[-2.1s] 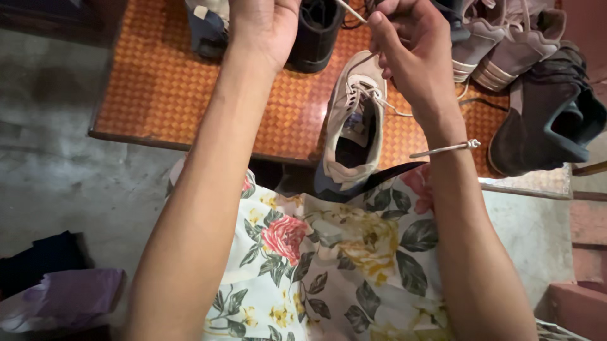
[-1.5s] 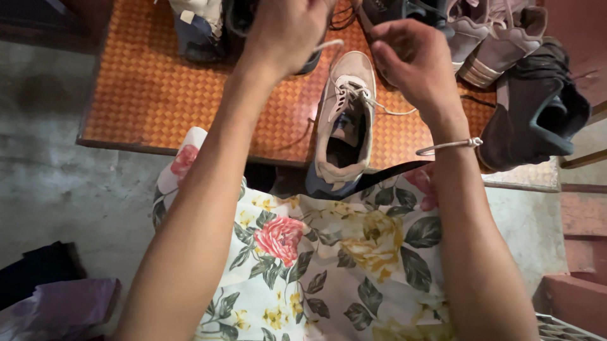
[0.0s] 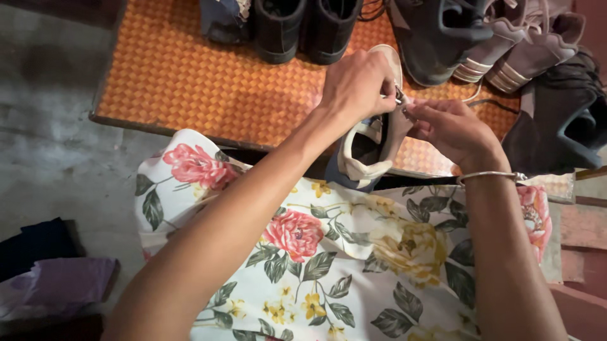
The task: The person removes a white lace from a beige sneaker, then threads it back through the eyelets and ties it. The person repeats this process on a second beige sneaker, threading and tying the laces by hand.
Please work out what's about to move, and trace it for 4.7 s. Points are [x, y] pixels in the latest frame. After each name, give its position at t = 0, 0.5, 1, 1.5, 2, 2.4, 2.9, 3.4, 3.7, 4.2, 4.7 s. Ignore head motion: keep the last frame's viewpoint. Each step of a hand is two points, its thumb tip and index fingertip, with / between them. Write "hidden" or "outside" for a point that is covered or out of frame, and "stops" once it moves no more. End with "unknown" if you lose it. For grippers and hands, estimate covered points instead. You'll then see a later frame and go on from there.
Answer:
white shoelace: [398, 99] [400, 98] [402, 96] [417, 98] [432, 101] [434, 103] [437, 106] [416, 117] [416, 117] [407, 115] [409, 109]
left hand: [387, 96]/[387, 94] [388, 99]/[386, 94] [381, 106]/[383, 93] [377, 105]/[387, 91] [374, 105]/[382, 94] [371, 107]/[380, 92] [363, 115]/[387, 89] [366, 109]/[390, 75] [370, 110]/[384, 60] [363, 117]/[363, 67] [359, 109]/[355, 74]
right hand: [413, 109]/[406, 113] [407, 99]/[395, 107] [431, 86]/[417, 96] [487, 71]/[479, 81] [543, 91]/[526, 103] [575, 102]/[564, 112] [597, 119]/[594, 123] [522, 114]/[535, 107] [494, 90]/[501, 98] [468, 103]/[487, 98] [514, 74]/[495, 87]

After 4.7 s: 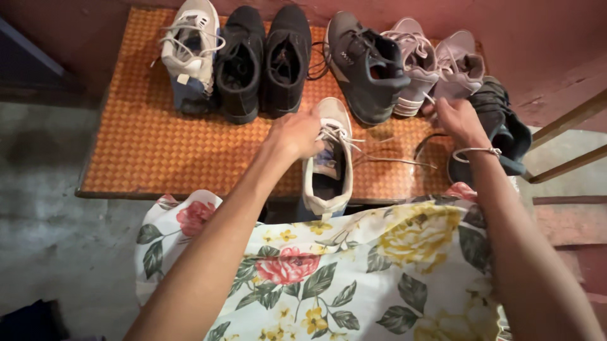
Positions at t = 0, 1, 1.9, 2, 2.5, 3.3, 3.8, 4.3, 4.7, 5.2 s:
beige and blue sneaker: [328, 158] [317, 145] [324, 144] [321, 140] [320, 138] [316, 139] stops
white shoelace: [356, 140] [330, 106] [321, 108] [319, 104] [357, 142] [306, 100] [315, 114] [308, 115] [307, 117] [315, 117]
left hand: [319, 145]/[311, 117] [307, 119]/[305, 114] [306, 115]/[304, 110] [307, 114]/[303, 110] [302, 110]/[302, 111] [271, 62]/[275, 67] [275, 65]/[269, 67] [261, 111]/[263, 112] [258, 131]/[257, 135] [275, 108]/[274, 95]
right hand: [439, 101]/[429, 113] [330, 95]/[334, 96] [319, 117]/[332, 113] [318, 117]/[328, 111] [313, 118]/[322, 109] [310, 110]/[320, 103] [320, 131]/[341, 107] [328, 130]/[338, 116] [325, 128]/[339, 116] [338, 127]/[345, 117]

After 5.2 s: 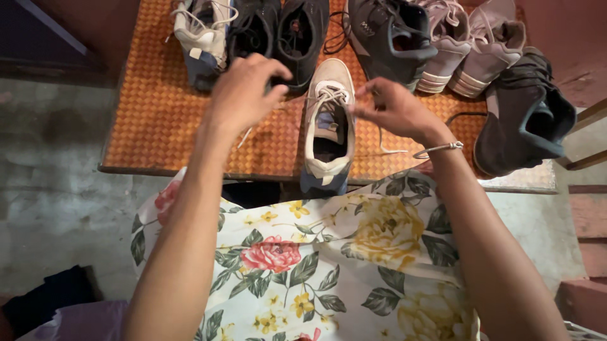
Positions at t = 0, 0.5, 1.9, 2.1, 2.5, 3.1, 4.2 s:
white shoelace: [328, 98] [347, 99] [340, 105] [335, 102] [330, 101] [323, 103] [305, 103]
left hand: [286, 88]/[285, 75] [318, 111]/[315, 103] [309, 112]/[309, 106] [309, 113]/[309, 106] [310, 114]/[309, 106] [312, 112]/[311, 108] [269, 76]/[265, 79]
right hand: [351, 108]/[360, 98] [425, 48]/[414, 44] [370, 60]/[361, 60] [348, 83]/[344, 88] [338, 94]/[341, 93] [326, 108]/[338, 107] [328, 128]/[334, 99]

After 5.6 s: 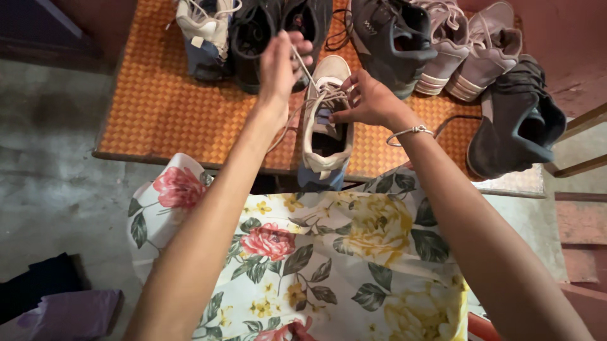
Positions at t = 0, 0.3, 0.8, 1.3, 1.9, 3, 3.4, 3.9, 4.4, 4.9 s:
white shoelace: [318, 92] [312, 92] [313, 94] [333, 96] [335, 88] [342, 97] [343, 93] [350, 94] [352, 99] [332, 90]
left hand: [283, 33]/[300, 36] outside/[228, 13] outside/[277, 14] [339, 83]/[336, 79] [336, 98]/[332, 72] [341, 99]/[345, 70] [342, 100]/[339, 64] [341, 109]/[347, 63] [327, 114]/[319, 71] [314, 97]/[308, 97]
right hand: [333, 122]/[346, 89] [335, 124]/[348, 91] [340, 117]/[355, 101] [360, 110]/[365, 109] [354, 107]/[347, 110] [349, 109]/[342, 110] [345, 104]/[342, 111] [364, 95]/[357, 106] [483, 52]/[462, 59] [354, 62]/[352, 59]

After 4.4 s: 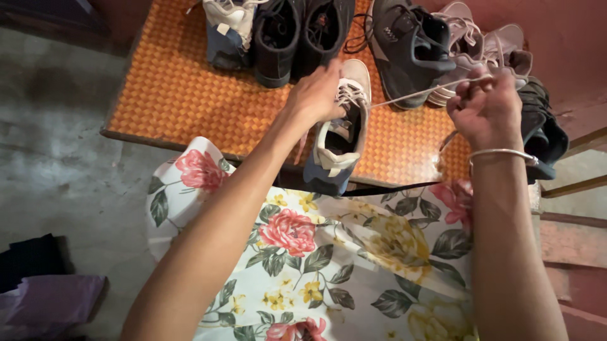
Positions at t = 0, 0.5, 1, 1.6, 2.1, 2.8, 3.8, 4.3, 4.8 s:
white shoelace: [365, 102] [349, 92] [340, 96] [337, 95] [332, 94] [332, 97] [339, 94] [338, 93] [347, 93]
left hand: [340, 116]/[336, 72] [330, 98]/[324, 97] [328, 101]/[325, 99] [329, 101]/[323, 90] [322, 96]/[322, 97] [284, 60]/[294, 68] [321, 61]/[330, 74] [310, 8]/[321, 25] [361, 72]/[367, 65]
right hand: [499, 67]/[478, 73] [375, 66]/[372, 62] [347, 97]/[353, 94] [335, 106]/[349, 105] [329, 104]/[342, 98] [377, 71]/[382, 72] [346, 116]/[359, 92] [352, 116]/[362, 114] [369, 105]/[367, 104]

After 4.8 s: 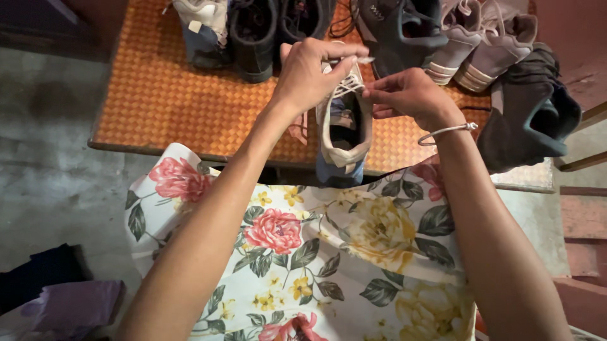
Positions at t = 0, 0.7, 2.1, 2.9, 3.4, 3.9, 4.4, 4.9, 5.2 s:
beige and blue sneaker: [344, 116] [345, 116] [342, 110] [346, 109] [353, 109] [349, 103] [354, 105] [350, 112] [348, 110]
white shoelace: [343, 82] [344, 80] [353, 82] [358, 84] [353, 83] [348, 73] [353, 85] [349, 87] [370, 82]
left hand: [356, 59]/[363, 51] [358, 55]/[363, 61] [363, 94]/[361, 89] [349, 101]/[335, 62] [343, 103]/[330, 96] [313, 77]/[316, 79] [298, 58]/[305, 71] [325, 83]/[333, 57] [381, 87]/[379, 81]
right hand: [368, 94]/[366, 93] [364, 62]/[363, 53] [376, 97]/[374, 90] [435, 68]/[425, 76] [392, 91]/[391, 81] [391, 81]/[393, 100] [432, 77]/[425, 89] [394, 69]/[387, 60] [411, 69]/[405, 46]

